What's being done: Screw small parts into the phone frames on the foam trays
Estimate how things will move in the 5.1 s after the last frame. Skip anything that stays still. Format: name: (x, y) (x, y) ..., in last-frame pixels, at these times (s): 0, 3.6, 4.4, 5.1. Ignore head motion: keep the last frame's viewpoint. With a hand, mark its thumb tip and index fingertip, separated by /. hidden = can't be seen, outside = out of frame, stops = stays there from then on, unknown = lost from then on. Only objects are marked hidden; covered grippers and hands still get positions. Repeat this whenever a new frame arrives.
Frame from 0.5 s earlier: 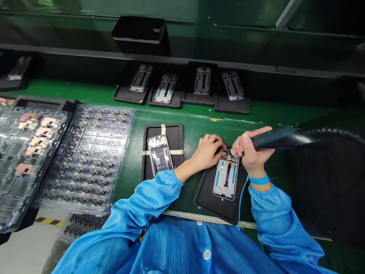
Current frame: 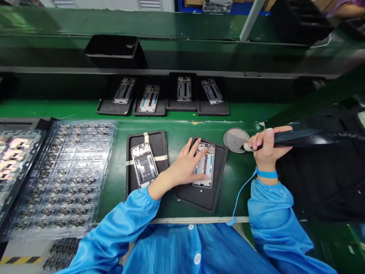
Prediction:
dark electric screwdriver: (291, 139) (258, 157) (283, 151) (281, 154)
black foam tray with phone frame: (201, 175) (208, 162) stops
small dark phone part: hidden (98, 136) (211, 170) (208, 170)
left hand: (206, 174)/(208, 149) (105, 137)/(103, 133) (207, 169)/(211, 172) (206, 169)/(206, 157)
right hand: (268, 127)/(273, 133) (252, 154)/(259, 151) (256, 143)/(259, 146) (257, 148)/(258, 150)

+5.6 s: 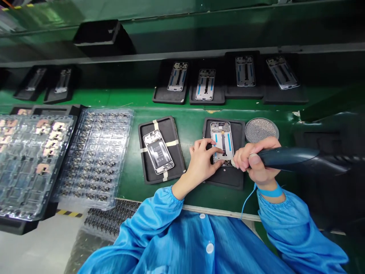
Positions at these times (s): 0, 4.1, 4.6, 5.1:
dark electric screwdriver: (282, 158) hidden (277, 137) (298, 149)
black foam tray with phone frame: (224, 152) (298, 46) (289, 51) (281, 55)
black foam tray with phone frame: (283, 78) (317, 57) (303, 63) (291, 68)
left hand: (221, 161)/(222, 154) (285, 54)/(279, 62) unknown

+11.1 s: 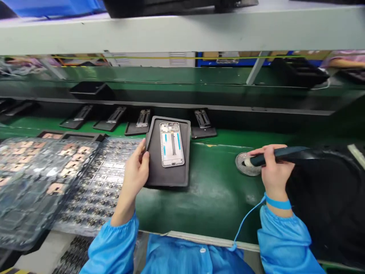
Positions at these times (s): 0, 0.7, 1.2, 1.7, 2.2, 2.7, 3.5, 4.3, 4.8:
dark electric screwdriver: (277, 156) (290, 162) (287, 160) (258, 154) (244, 154) (239, 152) hidden (279, 168) (278, 166)
black foam tray with phone frame: (168, 151) (159, 156) stops
left hand: (148, 152)/(147, 141) (206, 182)/(207, 167) (213, 169)/(218, 163) (214, 172)/(220, 168) (215, 174)/(222, 168) (217, 174)/(223, 168) (139, 178)/(142, 187) unknown
right hand: (263, 146)/(263, 151) (272, 151)/(278, 157) (268, 150)/(275, 157) (241, 150)/(246, 154) (226, 151)/(232, 154) (217, 151)/(225, 153) unknown

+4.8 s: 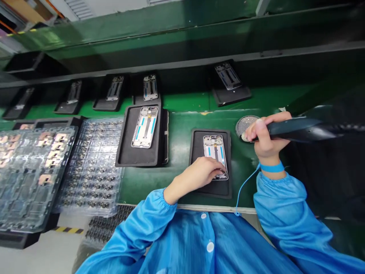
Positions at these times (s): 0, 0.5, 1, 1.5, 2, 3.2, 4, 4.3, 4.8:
dark electric screwdriver: (288, 129) (293, 129) (308, 116) (300, 116) (297, 121) hidden (271, 147) (266, 148) (266, 147)
small dark phone part: (222, 174) (224, 173) (221, 158) stops
left hand: (220, 172)/(226, 175) (218, 176)/(224, 166) (218, 163)/(218, 152) (219, 163)/(220, 152) (220, 158)/(223, 148) (220, 157)/(227, 153) (223, 160)/(224, 161) stops
right hand: (256, 121)/(264, 124) (257, 121)/(267, 123) (284, 104)/(291, 113) (273, 108)/(281, 115) (270, 115)/(278, 119) unknown

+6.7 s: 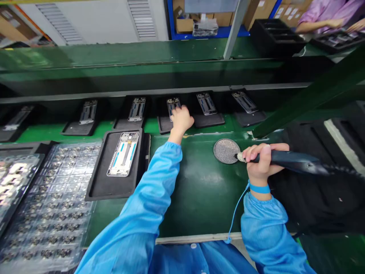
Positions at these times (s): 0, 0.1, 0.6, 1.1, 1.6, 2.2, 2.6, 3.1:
dark electric screwdriver: (285, 160) (283, 154) (272, 150) (269, 150) (273, 158) (222, 149) (221, 148) (219, 145)
black foam tray with phone frame: (174, 113) (174, 111) (179, 133) (188, 179) (191, 192) stops
left hand: (194, 116)/(187, 110) (183, 127)/(178, 120) (176, 152)/(181, 150) (182, 219)/(190, 215) (191, 168)/(193, 154) (199, 167)/(197, 158) stops
right hand: (263, 145)/(267, 151) (258, 143)/(262, 148) (249, 141)/(255, 146) (247, 143)/(254, 146) (251, 146)/(257, 149) (199, 149)/(210, 148) (199, 148)/(210, 148) (192, 148)/(203, 148)

